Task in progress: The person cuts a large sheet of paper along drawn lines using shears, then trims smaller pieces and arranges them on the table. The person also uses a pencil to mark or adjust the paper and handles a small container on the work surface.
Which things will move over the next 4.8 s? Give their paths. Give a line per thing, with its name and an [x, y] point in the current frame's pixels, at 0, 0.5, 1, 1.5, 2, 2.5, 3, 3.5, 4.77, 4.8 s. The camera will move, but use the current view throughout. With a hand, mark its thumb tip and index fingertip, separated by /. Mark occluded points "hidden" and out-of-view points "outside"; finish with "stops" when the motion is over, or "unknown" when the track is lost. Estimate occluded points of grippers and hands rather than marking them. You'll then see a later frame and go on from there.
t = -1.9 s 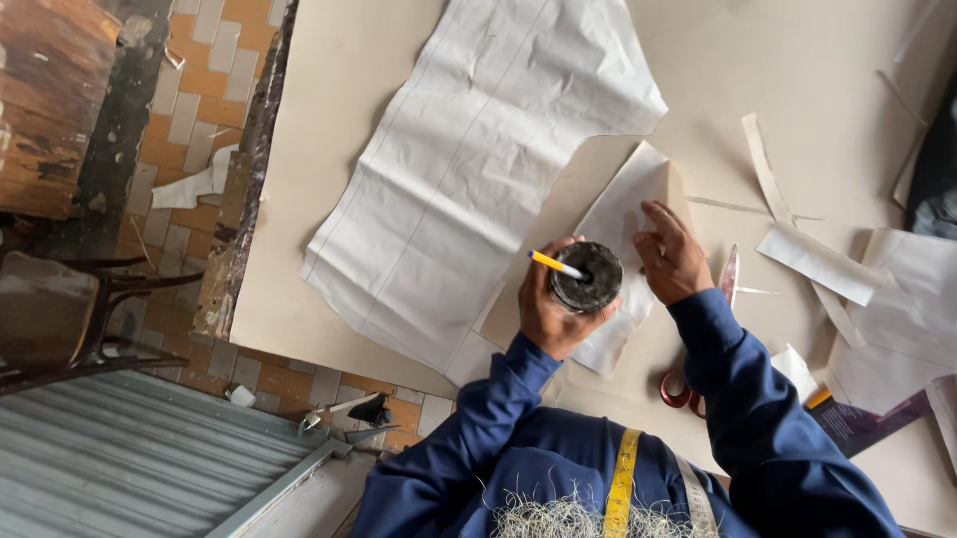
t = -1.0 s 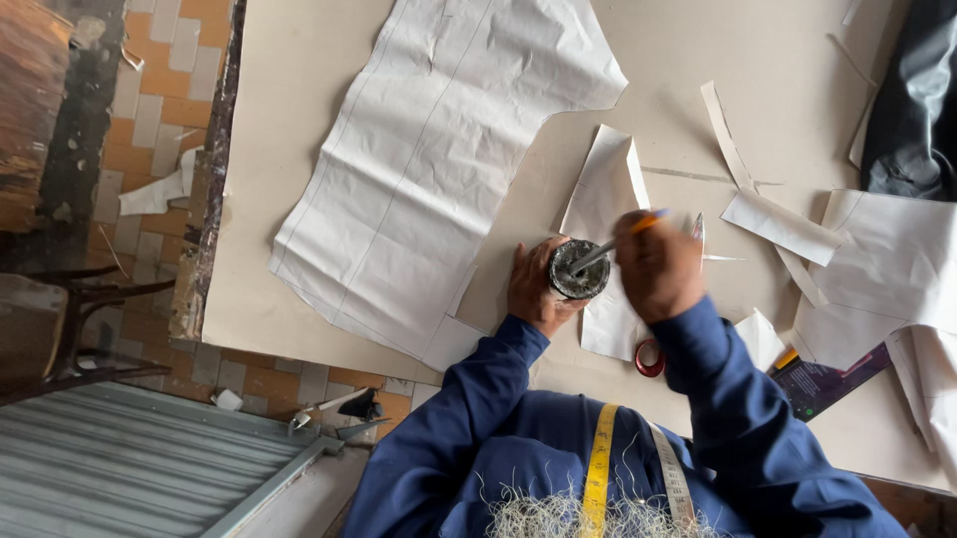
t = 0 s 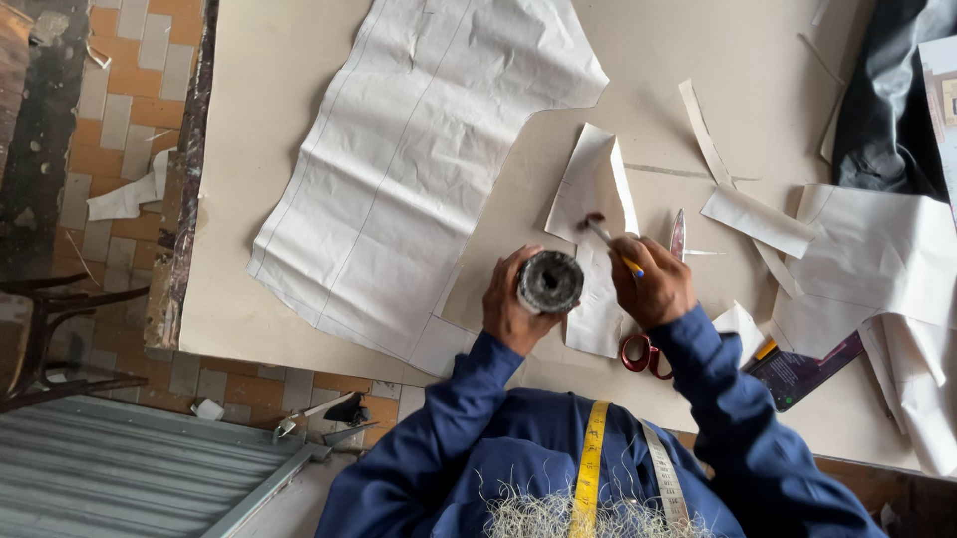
small glue can: [549, 282] [409, 261] [367, 212] stops
orange-ended pen used as glue applicator: [616, 248] [626, 188] [618, 229] [668, 244] [624, 220] [532, 207] [364, 208] stops
small angular paper patch: [592, 217] [547, 231] [546, 239] [561, 236] [553, 230] [530, 234] [599, 208] [609, 223] [555, 177] [555, 176]
large white paper pattern with drawn lines: [416, 149] [416, 149] [416, 149] [416, 149] [416, 149] [416, 149] [416, 149] [465, 145] [438, 127] [438, 128]
left hand: [578, 303]/[530, 246] [453, 269]/[375, 244] [429, 269]/[369, 264] [602, 330]/[599, 276] [599, 337]/[589, 277] [606, 340]/[597, 285] [595, 329]/[587, 296] [551, 203]/[546, 163] [485, 166]/[505, 134] [485, 168]/[507, 135]
right hand: [613, 254]/[615, 243] [625, 195]/[629, 190] [615, 247]/[619, 233] [682, 234]/[666, 233] [630, 208]/[628, 217] [540, 206]/[534, 204] [395, 205]/[385, 168] [603, 277]/[621, 247] [574, 209]/[569, 172] [574, 208]/[569, 172]

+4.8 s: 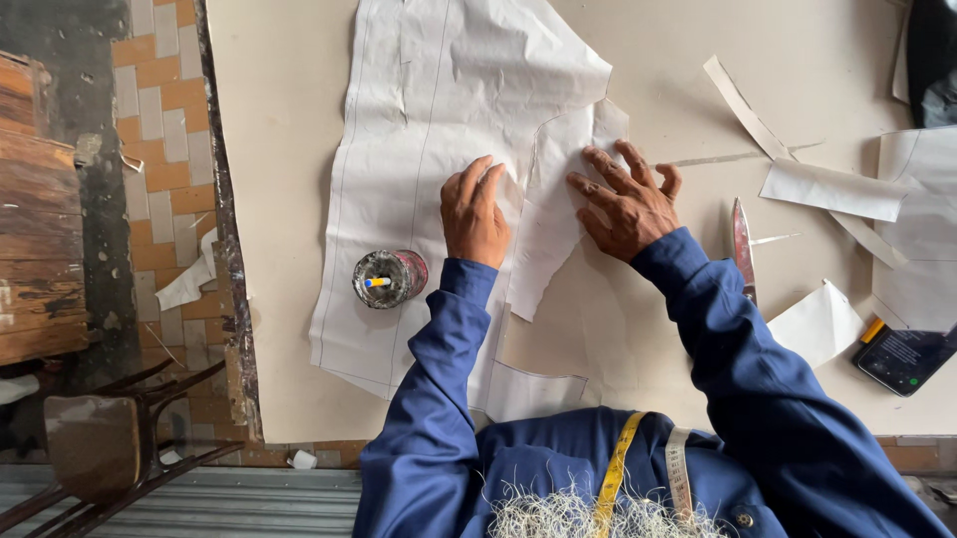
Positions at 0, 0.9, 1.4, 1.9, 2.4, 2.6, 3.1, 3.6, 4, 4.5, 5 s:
orange-ended pen used as glue applicator: [377, 281] [377, 281] [377, 281] [377, 281] [377, 281] [377, 281] [377, 281] [377, 281] [377, 281] [363, 253] [374, 290]
small angular paper patch: [556, 202] [552, 198] [553, 196] [550, 193] [548, 183] [544, 192] [544, 192] [570, 189] [549, 172] stops
large white paper pattern with drawn lines: [426, 187] [427, 184] [422, 184] [422, 184] [422, 184] [422, 184] [422, 184] [422, 180] [438, 178] [443, 174] [448, 176]
left hand: [487, 201]/[500, 165] [507, 202]/[515, 166] [512, 204]/[511, 159] [513, 204]/[515, 161] [513, 202]/[513, 162] [513, 200]/[515, 159] [514, 204]/[512, 160] [544, 143]/[533, 118] [596, 116]/[567, 73] [567, 97]/[558, 83] [581, 92]/[576, 75]
right hand: [587, 217]/[573, 183] [586, 211]/[574, 175] [585, 215]/[585, 164] [575, 203]/[577, 149] [567, 153]/[585, 99] [567, 145]/[597, 84] [542, 221]/[535, 163] [608, 149]/[602, 117] [569, 162]/[566, 120] [344, 276]/[339, 263] [355, 294]/[368, 280]

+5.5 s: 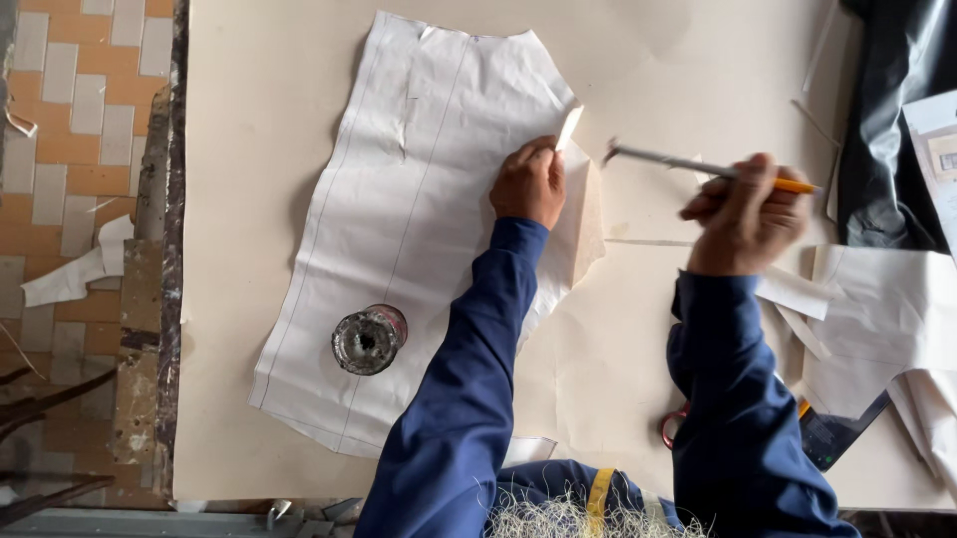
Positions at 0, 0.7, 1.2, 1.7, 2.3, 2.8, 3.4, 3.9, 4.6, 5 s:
small glue can: [369, 338] [369, 338] [369, 338] [369, 338] [369, 338] [369, 338] [369, 338] [369, 338] [369, 338] [398, 311]
orange-ended pen used as glue applicator: [710, 169] [684, 147] [744, 142] [438, 301] [386, 311] [386, 311] [386, 311] [386, 311] [386, 311] [456, 302]
large white paper pattern with drawn lines: [416, 232] [433, 232] [441, 219] stops
left hand: [559, 153]/[551, 162] [561, 171]/[565, 142] [608, 196]/[600, 157] [624, 316]/[614, 262] [493, 370]/[470, 325] [494, 373]/[469, 325] [492, 366]/[468, 318] [508, 359]/[479, 310] [415, 372]/[328, 362] [434, 331]/[356, 306]
right hand: [767, 150]/[744, 169] [695, 129]/[699, 141] [773, 137]/[764, 149] [431, 327]/[439, 317] [483, 312]/[478, 253] [547, 212]/[562, 149] [568, 173]/[608, 118] [687, 253]/[716, 215] [375, 414]/[379, 347] [451, 357]/[455, 347]

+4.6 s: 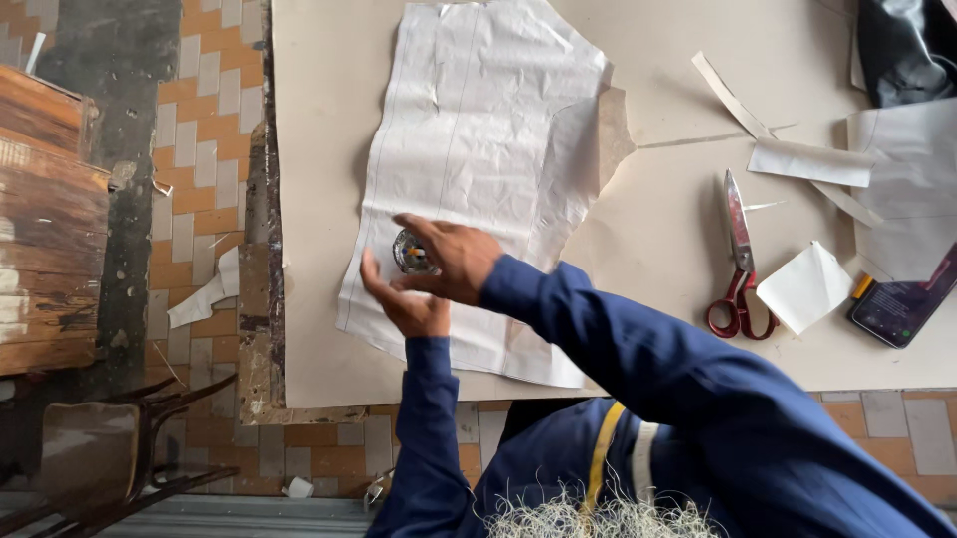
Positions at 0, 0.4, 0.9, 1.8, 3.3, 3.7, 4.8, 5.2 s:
small glue can: [414, 251] [434, 226] stops
orange-ended pen used as glue applicator: [417, 254] [480, 208] [664, 212] [575, 215] [427, 223] stops
large white paper pattern with drawn lines: [464, 172] [464, 172] [464, 172] [470, 157] [471, 140] [478, 153] [466, 170] [466, 170]
left hand: [450, 270]/[377, 262] [466, 239]/[398, 220] [526, 362]/[497, 292] [466, 313]/[475, 312] [476, 319]/[486, 326] [469, 314]/[480, 317] [520, 250]/[499, 214] [521, 242]/[501, 206]
right hand: [412, 283]/[411, 226] [466, 213]/[469, 208] [704, 197]/[676, 206] [573, 214]/[576, 213] [452, 206]/[447, 185] [577, 225]/[573, 191] [603, 104]/[600, 64] [602, 80]/[598, 41]

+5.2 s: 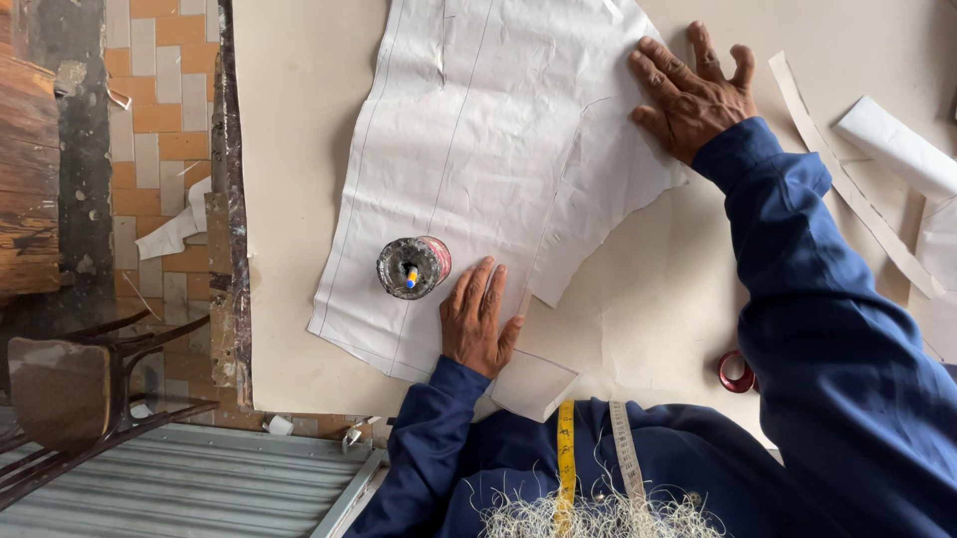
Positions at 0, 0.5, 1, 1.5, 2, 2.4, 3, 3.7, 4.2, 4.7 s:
small glue can: [413, 266] [413, 266] [413, 266] [413, 266] [413, 266] [413, 266] [413, 266] [413, 266] [402, 282] [692, 296]
orange-ended pen used as glue applicator: [411, 276] [411, 276] [411, 276] [411, 276] [411, 276] [411, 276] [411, 276] [411, 276] [402, 290] [773, 339]
small angular paper patch: [601, 187] [601, 187] [601, 187] [601, 187] [601, 187] [601, 187] [601, 187] [601, 187] [601, 187] [524, 227]
large white paper pattern with drawn lines: [461, 167] [461, 167] [461, 167] [461, 167] [461, 167] [461, 167] [461, 167] [461, 167] [461, 167] [398, 173]
red-handled shears: [736, 371] [736, 371] [736, 371] [736, 371] [736, 371] [776, 364] [761, 345] [655, 382] [724, 355] [724, 355]
left hand: [521, 311]/[500, 265] [550, 247]/[528, 189] [545, 271]/[528, 239] [538, 291]/[526, 252] [462, 393]/[453, 368] [485, 426]/[479, 401] [526, 422]/[529, 402] [448, 400]/[442, 375] [438, 356]/[376, 313] [335, 321]/[308, 239]
right hand: [634, 113]/[635, 57] [628, 117]/[643, 47] [613, 144]/[638, 62] [734, 191]/[786, 139] [703, 398]/[713, 391] [726, 397]/[762, 394] [737, 385]/[751, 389] [624, 421]/[631, 421] [388, 340]/[417, 263] [651, 341]/[777, 330]

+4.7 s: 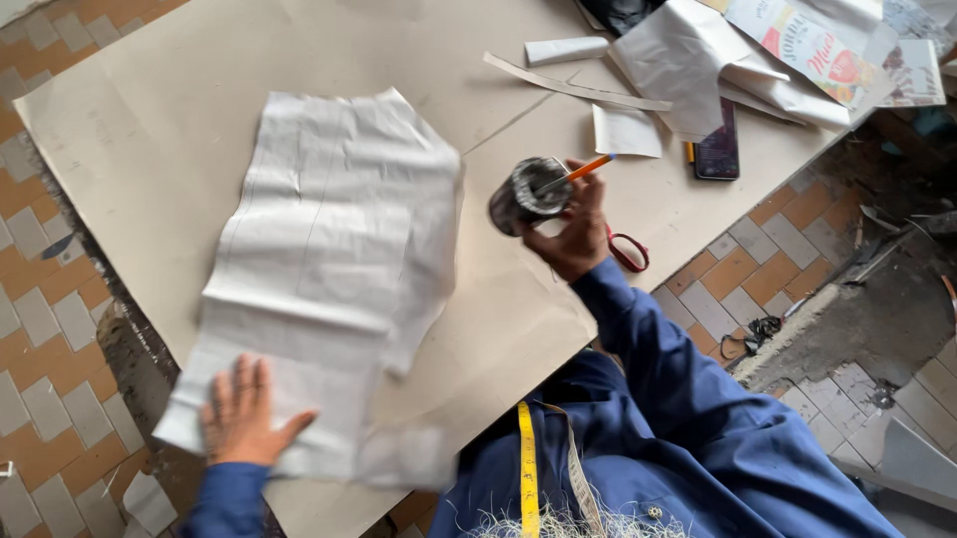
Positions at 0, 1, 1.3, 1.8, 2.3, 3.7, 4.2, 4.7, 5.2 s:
small glue can: [531, 196] [653, 157] stops
orange-ended pen used as glue applicator: [576, 173] [685, 139] stops
small angular paper patch: [428, 262] [466, 309] [461, 310] [461, 310] [461, 310] [461, 310] [485, 341] [460, 343] [417, 221]
large white paper pattern with drawn lines: [307, 276] [420, 229] [455, 176] [455, 176] [455, 176] [343, 276] [294, 303] [310, 255] [338, 189]
left hand: [316, 414]/[259, 360] [487, 258]/[442, 213] [501, 241]/[472, 201] [510, 225]/[484, 183] [511, 226]/[484, 185] [439, 346]/[400, 310] [432, 348]/[392, 314] [410, 340]/[384, 305] [386, 227]/[347, 207]
right hand: [518, 230]/[568, 164] [677, 215]/[690, 165] [661, 235]/[677, 177] [669, 240]/[679, 187] [668, 238]/[682, 180] [505, 313]/[479, 251] [434, 335]/[419, 300] [428, 333]/[416, 292] [659, 160]/[743, 121]

